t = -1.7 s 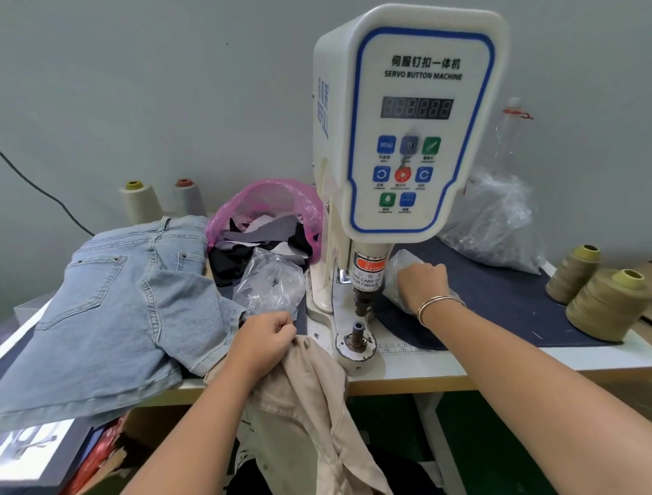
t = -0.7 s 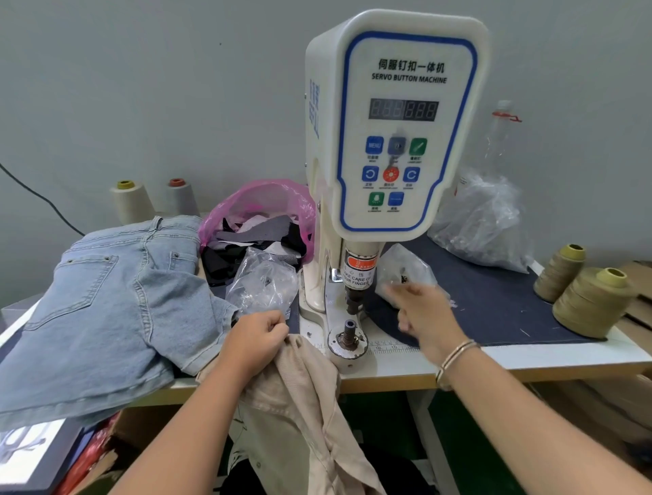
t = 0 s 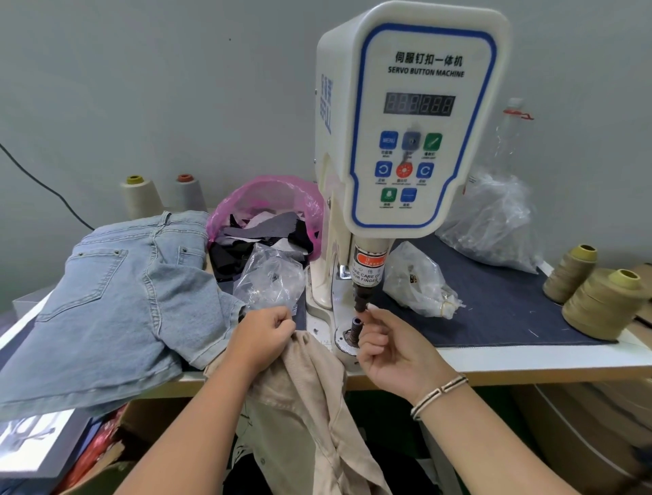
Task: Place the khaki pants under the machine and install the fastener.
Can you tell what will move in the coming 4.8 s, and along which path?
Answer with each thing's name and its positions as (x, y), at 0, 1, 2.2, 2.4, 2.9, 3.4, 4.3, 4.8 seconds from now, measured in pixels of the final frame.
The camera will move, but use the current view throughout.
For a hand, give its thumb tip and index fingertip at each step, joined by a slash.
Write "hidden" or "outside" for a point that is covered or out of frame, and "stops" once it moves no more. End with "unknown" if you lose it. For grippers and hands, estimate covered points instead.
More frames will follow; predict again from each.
small metal fastener stud: hidden hidden hidden hidden hidden (303, 269) (356, 314) (354, 315)
right hand: (361, 307)/(359, 315) (286, 273)/(279, 268) (288, 273)/(282, 264) (288, 274)/(280, 265) (287, 271)/(279, 266) (295, 283)/(298, 297) (354, 313)/(354, 316) (355, 316)/(349, 315)

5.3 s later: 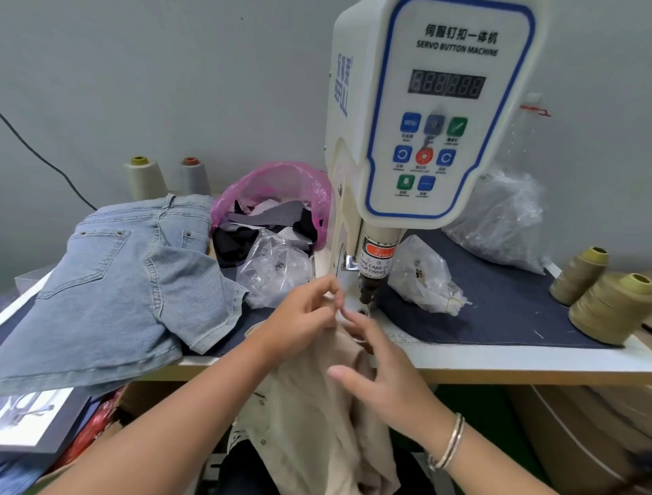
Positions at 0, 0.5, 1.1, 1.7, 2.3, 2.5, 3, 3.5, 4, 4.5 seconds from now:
khaki pants: (314, 408) (378, 392) (365, 394) (365, 397) (385, 411) (380, 410) (333, 410) (359, 410) (356, 395) (356, 393)
left hand: (329, 319)/(338, 310) (309, 373)/(303, 357) (396, 315)/(388, 325) (345, 330)/(363, 322) (349, 388)/(338, 382) (335, 374)/(328, 365) (323, 361)/(330, 344) (359, 338)/(349, 357) (345, 316)/(338, 334) (348, 318)/(344, 331)
right hand: (327, 366)/(328, 317) (408, 320)/(388, 311) (374, 408)/(342, 412) (368, 394)/(371, 401) (379, 363)/(378, 341) (381, 366)/(398, 365) (355, 385)/(371, 384) (374, 320)/(372, 326) (372, 309)/(368, 315) (373, 313)/(368, 318)

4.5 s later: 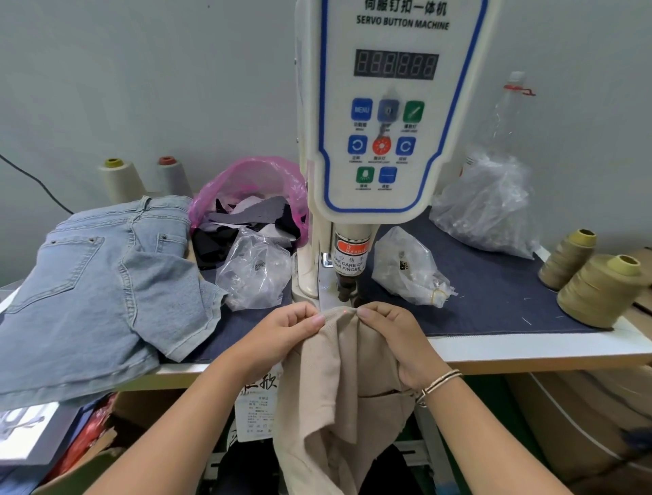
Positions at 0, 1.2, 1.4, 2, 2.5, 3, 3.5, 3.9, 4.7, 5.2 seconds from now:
khaki pants: (338, 393) (348, 401) (311, 406) (309, 400) (309, 399) (308, 399) (309, 397) (309, 401) stops
small metal fastener cap: hidden hidden hidden hidden hidden hidden hidden (406, 250) (344, 301) (344, 300)
left hand: (328, 317)/(324, 330) (311, 308)/(306, 324) (310, 326)/(305, 334) (307, 329)/(301, 333) (306, 328)/(301, 332) (306, 329)/(301, 334) (306, 329)/(302, 333) stops
right hand: (355, 309)/(350, 315) (414, 304)/(403, 309) (420, 250)/(410, 254) (402, 260)/(404, 262) (397, 264)/(401, 263) (399, 268)/(402, 262) (404, 263)/(404, 271) (408, 246)/(409, 252) (346, 305)/(335, 309) (349, 301)/(338, 304)

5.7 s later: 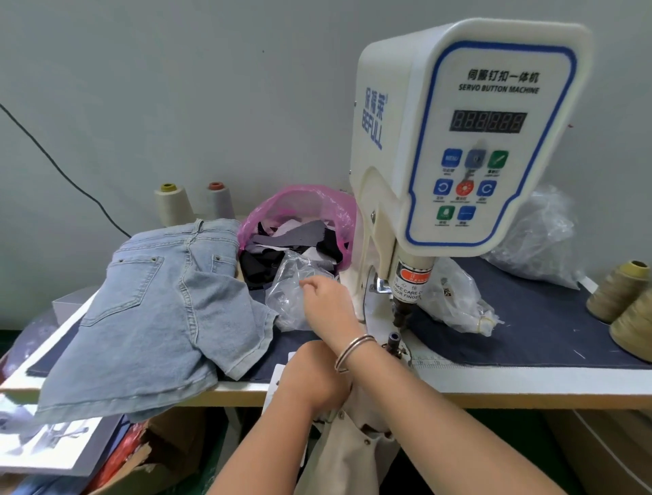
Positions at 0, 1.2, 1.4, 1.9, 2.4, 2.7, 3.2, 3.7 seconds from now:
khaki pants: (346, 444) (346, 435) (347, 434) (349, 435) (360, 423) stops
small metal fastener stud: hidden hidden hidden (296, 291) (406, 325) (400, 326) (396, 329) (393, 328)
left hand: (335, 366)/(337, 377) (340, 355)/(344, 355) (333, 383)/(334, 384) (339, 360)/(339, 367) (356, 350)/(351, 354) stops
right hand: (310, 283)/(300, 283) (320, 286)/(311, 283) (312, 280)/(309, 279) (295, 295)/(295, 291) (401, 334)/(406, 321) (395, 328)/(403, 304) (393, 333)/(389, 320) (391, 326)/(392, 306)

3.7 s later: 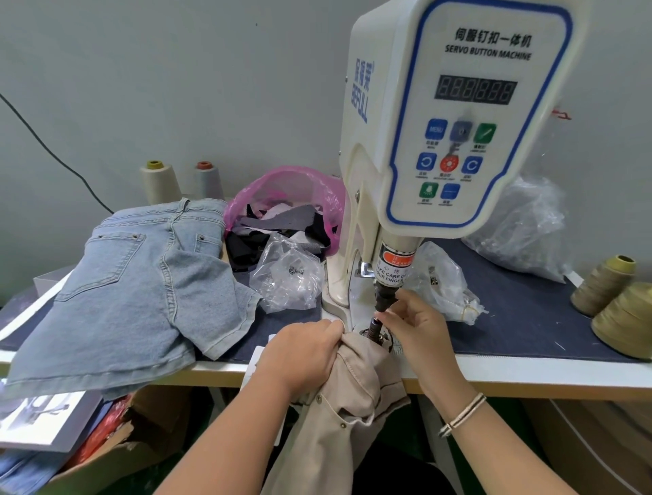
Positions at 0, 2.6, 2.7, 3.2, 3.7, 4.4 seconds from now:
khaki pants: (336, 410) hidden hidden (203, 354) (210, 351) (205, 361)
leopard-print fabric piece: hidden hidden hidden (276, 360) (266, 344) (248, 314)

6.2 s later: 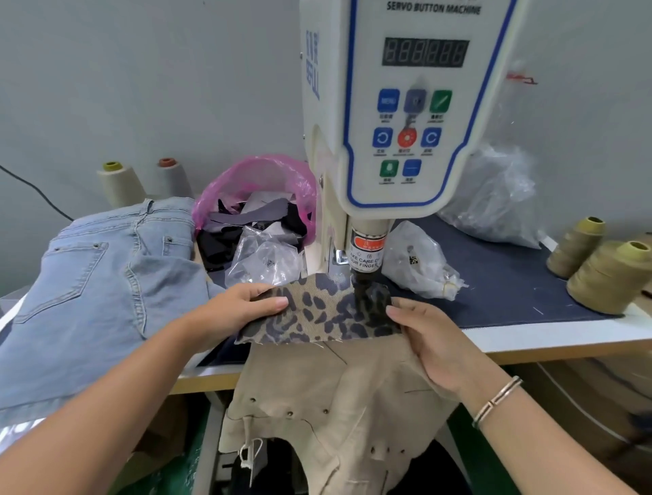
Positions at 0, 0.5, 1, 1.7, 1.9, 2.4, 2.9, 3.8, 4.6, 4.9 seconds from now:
khaki pants: (331, 398) (321, 385) (320, 388) (320, 388) (330, 398) (339, 411) (313, 411) (321, 410) (318, 411) (308, 418)
leopard-print fabric piece: (321, 311) (312, 303) (311, 302) (313, 305) (334, 318) (353, 341) (342, 353) (343, 352) (340, 352) (319, 353)
small metal fastener cap: hidden hidden hidden (358, 310) (376, 333) (394, 360) hidden hidden hidden hidden
left hand: (291, 301)/(295, 309) (277, 294)/(290, 294) (275, 291)/(283, 290) (277, 292)/(280, 295) (294, 299)/(290, 307) (321, 318)/(302, 330) (318, 322)/(300, 331) stops
right hand: (383, 311)/(361, 306) (371, 302)/(368, 285) (375, 309)/(375, 292) (375, 312)/(384, 300) (393, 332)/(397, 315) (422, 248)/(417, 257) (405, 261)/(407, 262) (357, 301)/(359, 309) (365, 298)/(349, 302) (340, 317)/(313, 320)

